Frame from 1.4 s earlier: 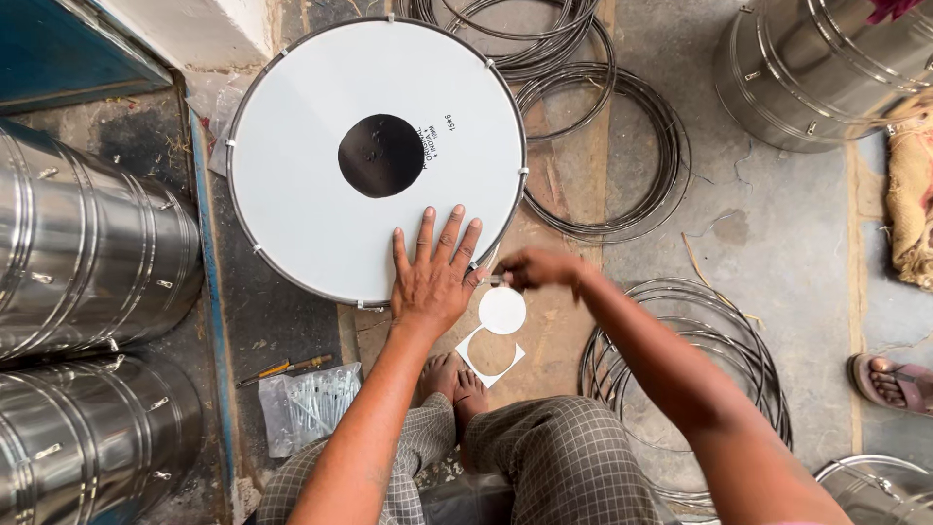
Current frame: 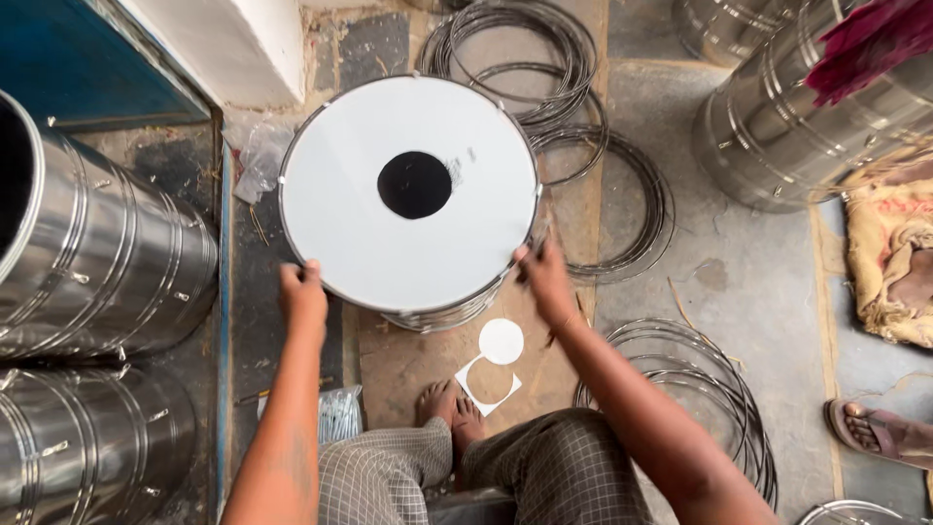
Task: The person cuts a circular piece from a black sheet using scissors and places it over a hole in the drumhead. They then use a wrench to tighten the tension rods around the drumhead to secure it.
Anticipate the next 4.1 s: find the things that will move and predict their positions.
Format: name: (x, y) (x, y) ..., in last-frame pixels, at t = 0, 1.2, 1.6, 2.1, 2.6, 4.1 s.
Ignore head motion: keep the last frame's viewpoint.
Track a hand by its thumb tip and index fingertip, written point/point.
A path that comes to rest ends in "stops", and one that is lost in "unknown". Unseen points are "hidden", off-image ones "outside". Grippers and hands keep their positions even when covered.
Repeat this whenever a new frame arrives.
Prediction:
steel drum with white head and black center patch: (410, 193) (424, 194) (424, 194) (424, 194) (417, 203) (444, 197)
small metal wrench: (544, 233) (512, 320) (518, 336) (525, 356) (528, 285) (547, 317)
left hand: (316, 264)/(310, 275) (505, 315)/(491, 261) (502, 302)/(496, 255) (472, 309)/(429, 252) (316, 263)/(311, 269) (492, 307)/(448, 254)
right hand: (518, 251)/(524, 253) (516, 330)/(505, 325) (465, 343)/(457, 327) (516, 352)/(515, 341) (515, 289)/(517, 288) (551, 324)/(544, 318)

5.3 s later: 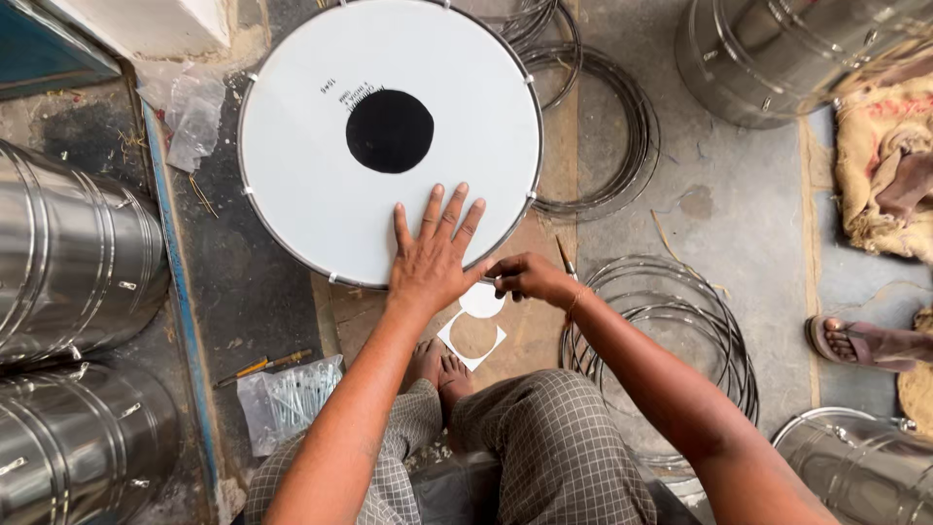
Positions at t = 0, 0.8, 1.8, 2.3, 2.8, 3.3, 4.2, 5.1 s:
small metal wrench: (499, 279) (490, 286) (473, 313) (512, 302) (293, 382) (321, 406) hidden (380, 438)
left hand: (491, 264)/(480, 200) (490, 265)/(479, 199) (483, 263)/(473, 198) (443, 289)/(392, 244) (445, 304)/(409, 247) (457, 249)/(419, 170) (454, 291)/(399, 239) (440, 147)/(392, 93)
right hand: (496, 286)/(488, 282) (487, 296)/(481, 291) (476, 327)/(471, 327) (526, 315)/(518, 312) (333, 404)/(307, 384) (336, 423)/(321, 402) outside (389, 419)/(366, 411)

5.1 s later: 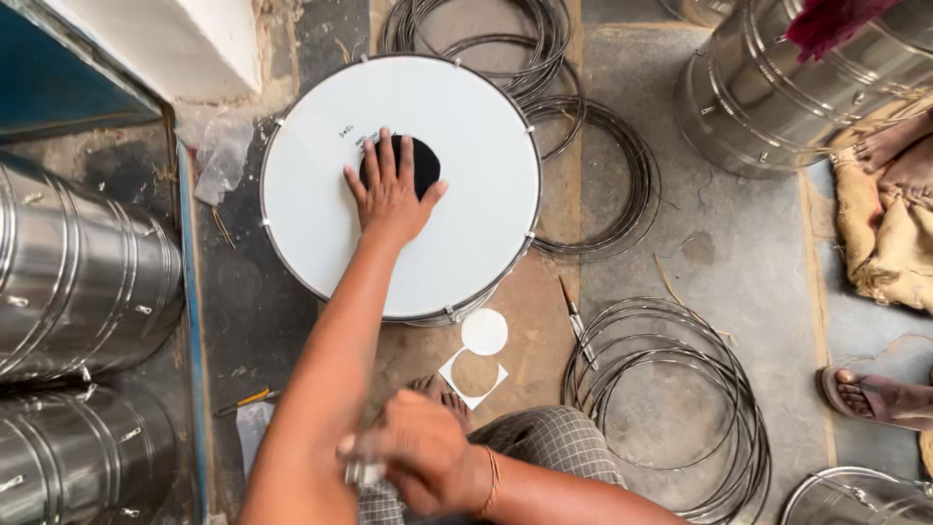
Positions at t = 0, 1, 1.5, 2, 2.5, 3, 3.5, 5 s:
small metal wrench: (364, 467) (360, 454) hidden hidden hidden (528, 302) (539, 200) (530, 280)
left hand: (444, 181)/(401, 129) (432, 155)/(349, 84) (460, 156)/(421, 99) (424, 282)/(357, 234) (431, 327)/(401, 262) (328, 244)/(263, 223) (333, 289)/(292, 275) (416, 330)/(376, 270)
right hand: (375, 448)/(353, 439) (396, 438)/(364, 425) (400, 461)/(383, 452) outside outside (518, 287)/(512, 278) (521, 214)/(538, 218) (537, 287)/(528, 285)

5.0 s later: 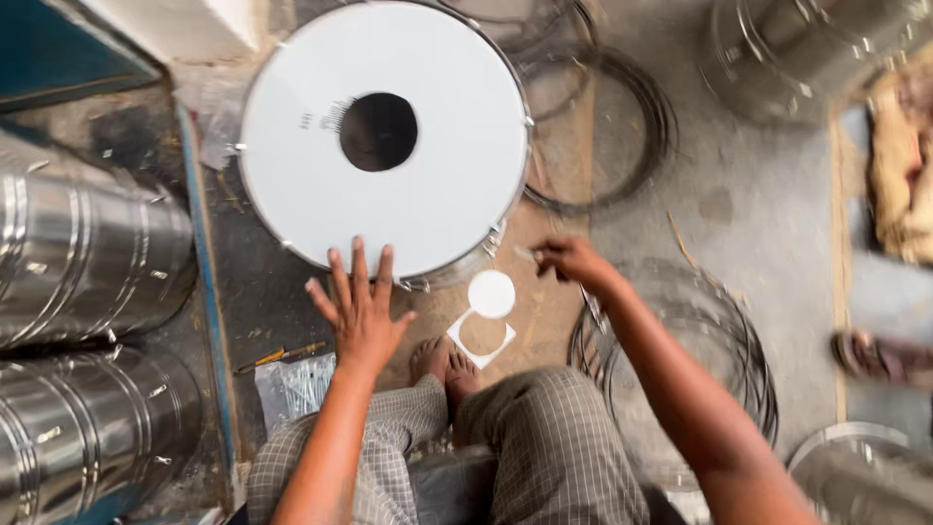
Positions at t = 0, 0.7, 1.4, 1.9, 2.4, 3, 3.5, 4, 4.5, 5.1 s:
small metal wrench: (534, 255) (507, 304) (476, 309) (449, 299) (445, 323) (439, 352) (467, 302) (461, 295) (451, 331) (381, 405)
left hand: (417, 305)/(375, 245) (475, 247)/(409, 203) (413, 279)/(345, 226) (435, 293)/(432, 228) (439, 295)/(438, 226) (418, 310)/(419, 241) (436, 288)/(402, 226) (441, 294)/(425, 234) (453, 231)/(397, 142) (442, 142)/(397, 84)
right hand: (540, 261)/(531, 260) (518, 307)/(508, 304) (487, 315)/(479, 306) (453, 309)/(445, 305) (393, 328)/(393, 314) (465, 390)/(450, 367) (470, 314)/(464, 312) (458, 301)/(453, 307) (467, 347)/(465, 339) (405, 390)/(405, 352)

